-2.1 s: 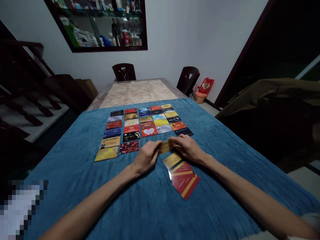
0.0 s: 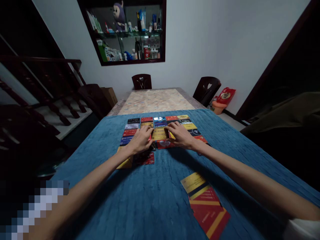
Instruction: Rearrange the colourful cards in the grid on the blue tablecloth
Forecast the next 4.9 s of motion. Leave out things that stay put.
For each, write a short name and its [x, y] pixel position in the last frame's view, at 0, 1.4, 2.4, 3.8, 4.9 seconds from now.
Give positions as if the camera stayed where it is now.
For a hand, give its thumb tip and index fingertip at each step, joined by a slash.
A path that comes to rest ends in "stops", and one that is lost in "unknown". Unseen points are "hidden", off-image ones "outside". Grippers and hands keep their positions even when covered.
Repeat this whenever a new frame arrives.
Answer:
gold card with black stripe: [160, 134] [147, 125] stops
gold card with black stripe: [194, 183] [194, 183] [194, 183] [197, 180] [188, 162]
left hand: [152, 139]/[156, 130] [141, 129]/[143, 126] [142, 128]/[144, 125] [202, 202]/[204, 186] [189, 187]/[190, 177]
right hand: [166, 139]/[163, 131] [152, 127]/[151, 124] [154, 127]/[152, 124] [195, 166]/[194, 167] [195, 172]/[191, 166]

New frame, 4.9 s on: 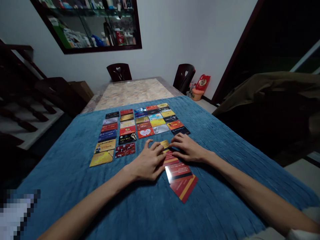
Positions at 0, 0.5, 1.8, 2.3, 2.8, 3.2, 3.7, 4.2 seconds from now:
dark red card: [171, 159] [169, 160] [163, 151] [163, 150] [161, 149] [160, 149] [161, 147] [159, 147]
left hand: [166, 167]/[167, 159] [167, 166]/[163, 165] [155, 151]/[162, 150] [154, 150]/[162, 146] [153, 148]/[160, 145] [154, 148]/[159, 144] [157, 154]/[159, 139] [154, 150]/[156, 139]
right hand: [171, 154]/[168, 149] [171, 162]/[169, 154] [172, 151]/[167, 148] [172, 149]/[165, 143] [170, 151]/[163, 142] [171, 148]/[162, 141] [170, 149]/[165, 140] [168, 150]/[163, 139]

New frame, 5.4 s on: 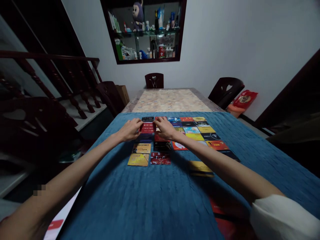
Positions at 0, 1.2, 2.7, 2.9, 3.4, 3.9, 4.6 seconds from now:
left hand: [139, 132]/[143, 127] [138, 133]/[142, 132] [147, 129]/[147, 133] [153, 133]/[153, 135] [172, 146]/[175, 147] [197, 169]/[195, 166] [197, 175]/[198, 166]
right hand: [156, 132]/[153, 126] [152, 133]/[152, 131] [159, 129]/[158, 131] [163, 131]/[163, 133] [185, 143]/[185, 145] [207, 162]/[205, 160] [209, 176]/[204, 166]

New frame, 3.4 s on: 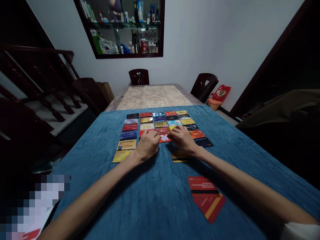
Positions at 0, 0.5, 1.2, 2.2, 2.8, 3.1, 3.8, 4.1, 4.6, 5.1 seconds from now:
gold card with black stripe: [181, 157] [183, 156] [182, 156] [183, 152] [181, 152] [181, 153] [180, 153] [180, 153] [179, 152] [169, 143]
left hand: [156, 140]/[159, 141] [178, 158]/[177, 155] [178, 163]/[179, 155] [173, 155]/[180, 147] [172, 156]/[179, 147] [172, 156]/[179, 147] [172, 157]/[177, 146] [173, 159]/[177, 145] [173, 158]/[177, 143] [162, 149]/[165, 136]
right hand: [168, 136]/[168, 138] [187, 151]/[186, 149] [188, 162]/[185, 154] [193, 150]/[186, 147] [188, 154]/[182, 146] [190, 154]/[184, 145] [188, 156]/[183, 145] [186, 156]/[183, 144] [187, 156]/[182, 142] [179, 148]/[173, 136]

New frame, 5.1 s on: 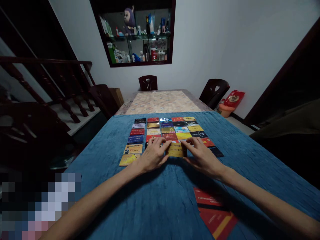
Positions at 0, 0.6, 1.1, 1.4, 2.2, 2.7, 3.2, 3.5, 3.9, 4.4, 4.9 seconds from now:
gold card with black stripe: [175, 149] [159, 131] [154, 124] stops
left hand: [167, 156]/[171, 142] [152, 136]/[157, 127] [148, 128]/[151, 124] [147, 127]/[150, 124] [148, 128]/[150, 127] [148, 128]/[150, 128] [148, 128]/[150, 129] [148, 128]/[150, 129] [148, 128]/[152, 127] [155, 135]/[157, 134] [169, 151]/[174, 152]
right hand: [185, 155]/[179, 142] [168, 137]/[163, 128] [161, 128]/[158, 123] [159, 127]/[158, 123] [160, 127]/[158, 124] [160, 127]/[158, 126] [160, 128]/[158, 126] [160, 127]/[158, 126] [161, 126]/[159, 124] [166, 132]/[166, 131] [179, 145]/[179, 146]

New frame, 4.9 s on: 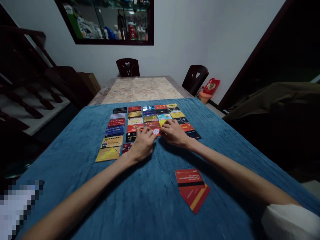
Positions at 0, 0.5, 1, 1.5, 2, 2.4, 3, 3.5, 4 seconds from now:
red card with black stripe: [190, 179] [190, 179] [185, 176] [186, 176] [185, 172] [184, 171] [184, 164] [181, 158] [177, 155]
left hand: [151, 140]/[156, 141] [183, 172]/[182, 169] [186, 190]/[184, 178] [186, 190]/[186, 177] [188, 189]/[185, 176] [186, 186]/[184, 176] [182, 170]/[184, 171] [177, 164]/[183, 160] [171, 157]/[176, 154]
right hand: [161, 133]/[161, 134] [178, 147]/[176, 148] [191, 176]/[189, 171] [198, 193]/[190, 174] [198, 188]/[188, 172] [199, 184]/[192, 175] [199, 169]/[191, 165] [197, 160]/[188, 156] [189, 164]/[182, 151]

